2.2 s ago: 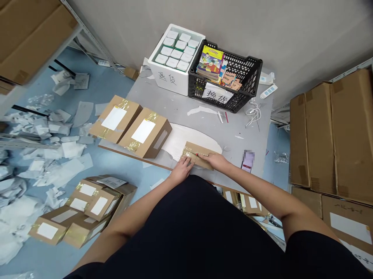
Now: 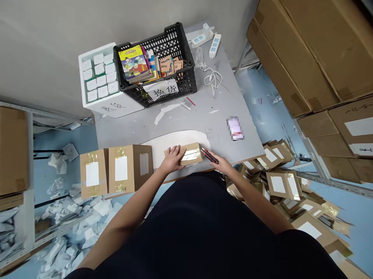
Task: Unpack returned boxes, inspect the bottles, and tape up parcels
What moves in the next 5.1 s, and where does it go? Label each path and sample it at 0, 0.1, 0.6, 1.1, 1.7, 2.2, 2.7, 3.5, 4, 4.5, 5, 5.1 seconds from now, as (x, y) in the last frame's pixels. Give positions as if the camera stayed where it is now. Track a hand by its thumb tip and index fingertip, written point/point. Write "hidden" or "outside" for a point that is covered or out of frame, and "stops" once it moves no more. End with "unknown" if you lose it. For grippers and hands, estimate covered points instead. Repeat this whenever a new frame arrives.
small brown cardboard box: (184, 155) (183, 155) (184, 155) (184, 156) (184, 157) (184, 153) (179, 146) (181, 154) stops
red and black utility knife: (210, 156) (209, 155) (211, 157) (210, 161) (211, 164) (217, 165) (185, 134) (201, 140) (207, 153) (208, 152) (208, 154) (209, 155)
right hand: (209, 164)/(209, 152) (210, 165)/(209, 152) (213, 166)/(210, 153) (210, 170)/(210, 157) (211, 175)/(211, 161) (215, 174)/(217, 163) (186, 141)/(187, 137) (201, 145)/(204, 141) (207, 161)/(209, 148) (209, 162)/(208, 147) (212, 164)/(209, 150) (213, 166)/(209, 151)

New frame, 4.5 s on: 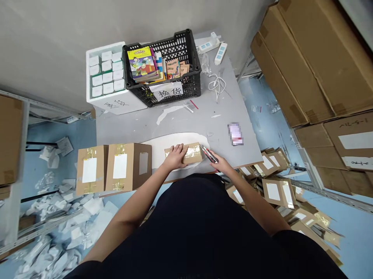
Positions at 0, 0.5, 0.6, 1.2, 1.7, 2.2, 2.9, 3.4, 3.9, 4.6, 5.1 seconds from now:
small brown cardboard box: (184, 155) (184, 155) (184, 155) (184, 156) (185, 154) (184, 154) (182, 145) (182, 148) (184, 154) (183, 155) (181, 154)
red and black utility knife: (210, 155) (210, 157) (211, 158) (211, 165) (218, 158) (219, 146) (217, 149) (217, 149) (215, 146) (188, 151) (171, 160)
left hand: (186, 165)/(188, 147) (186, 166)/(188, 148) (186, 165)/(188, 148) (186, 166)/(188, 147) (188, 164)/(187, 146) (163, 150)/(169, 152) (167, 145)/(168, 143) (164, 151)/(166, 148) (173, 163)/(168, 155) (181, 173)/(183, 162) (180, 173)/(181, 162)
right hand: (210, 166)/(209, 151) (213, 168)/(210, 153) (213, 169)/(210, 155) (213, 175)/(208, 159) (216, 166)/(217, 160) (220, 152)/(225, 145) (197, 138)/(198, 134) (200, 141)/(200, 140) (214, 151)/(216, 145) (199, 157)/(195, 146) (186, 159)/(176, 155)

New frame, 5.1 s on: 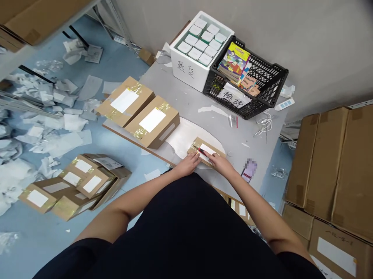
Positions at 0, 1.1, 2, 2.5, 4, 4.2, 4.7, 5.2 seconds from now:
red and black utility knife: (205, 153) (210, 153) (236, 172) (234, 175) (234, 179) (234, 180) (230, 185) (235, 188)
left hand: (194, 167)/(202, 160) (194, 166)/(202, 159) (194, 165)/(201, 160) (201, 164)/(212, 155) (202, 163)/(214, 151) (202, 163)/(214, 151) (202, 162)/(214, 151) (205, 160)/(214, 145)
right hand: (210, 160)/(204, 151) (220, 160)/(208, 152) (248, 181)/(232, 170) (230, 181)/(232, 174) (223, 186)/(228, 174) (224, 188)/(229, 175) (220, 192)/(224, 179) (224, 194)/(227, 187)

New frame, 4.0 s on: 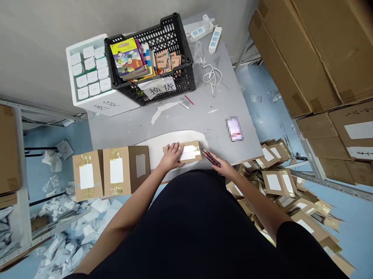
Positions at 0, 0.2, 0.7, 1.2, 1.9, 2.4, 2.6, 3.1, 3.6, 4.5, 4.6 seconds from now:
red and black utility knife: (211, 158) (211, 159) (210, 167) (213, 170) (135, 177) (172, 189) (169, 186) (197, 185) (206, 178) (203, 171) (204, 172)
left hand: (183, 164)/(183, 146) (182, 164)/(183, 146) (182, 164)/(183, 146) (182, 160)/(178, 143) (180, 160)/(174, 151) (174, 158)/(168, 146) (175, 168)/(166, 155) (184, 166)/(185, 148) stops
right hand: (213, 168)/(211, 153) (213, 169)/(211, 154) (213, 175)/(210, 160) (218, 173)/(218, 164) (185, 139)/(187, 135) (201, 154)/(205, 150) (199, 146)/(202, 142) (209, 164)/(210, 150) (212, 165)/(210, 151) (212, 168)/(210, 154) (211, 169)/(210, 154)

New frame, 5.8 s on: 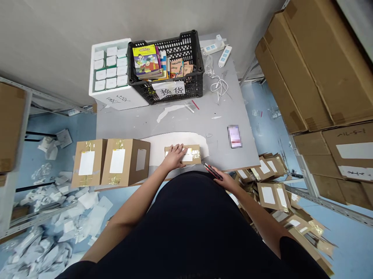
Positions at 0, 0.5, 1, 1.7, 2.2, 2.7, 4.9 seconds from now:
red and black utility knife: (213, 172) (220, 151) (214, 146) (209, 152) stops
left hand: (184, 165)/(187, 149) (184, 165)/(186, 151) (176, 168)/(181, 161) (177, 165)/(182, 160) (177, 165)/(181, 159) (176, 166)/(179, 164) (169, 163)/(166, 152)
right hand: (215, 181)/(212, 166) (219, 156)/(222, 150) (213, 149)/(215, 143) (185, 155)/(181, 149) (183, 152)/(178, 147) (182, 143)/(182, 139) unknown

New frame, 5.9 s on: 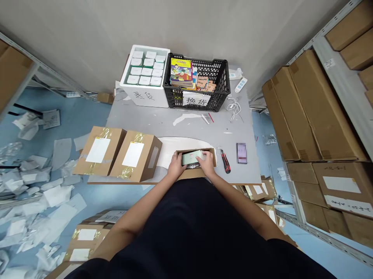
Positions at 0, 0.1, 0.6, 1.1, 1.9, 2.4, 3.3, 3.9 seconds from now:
small brown cardboard box: (195, 161) (195, 161) (196, 148) stops
green and white product carton: (194, 158) (194, 158) (195, 146) (206, 150) (186, 172) (184, 172) (177, 175) (178, 177)
left hand: (185, 165)/(182, 153) (185, 164)/(182, 153) (182, 149)/(184, 140) (181, 149)/(182, 143) (186, 179)/(184, 166) (185, 178)/(182, 166) (181, 182)/(176, 164) (179, 181)/(175, 166)
right hand: (198, 158)/(202, 153) (198, 157)/(204, 151) (200, 146)/(206, 136) (212, 155)/(214, 137) (190, 178)/(184, 162) (187, 176)/(182, 167) (181, 180)/(172, 173) (183, 169)/(181, 169)

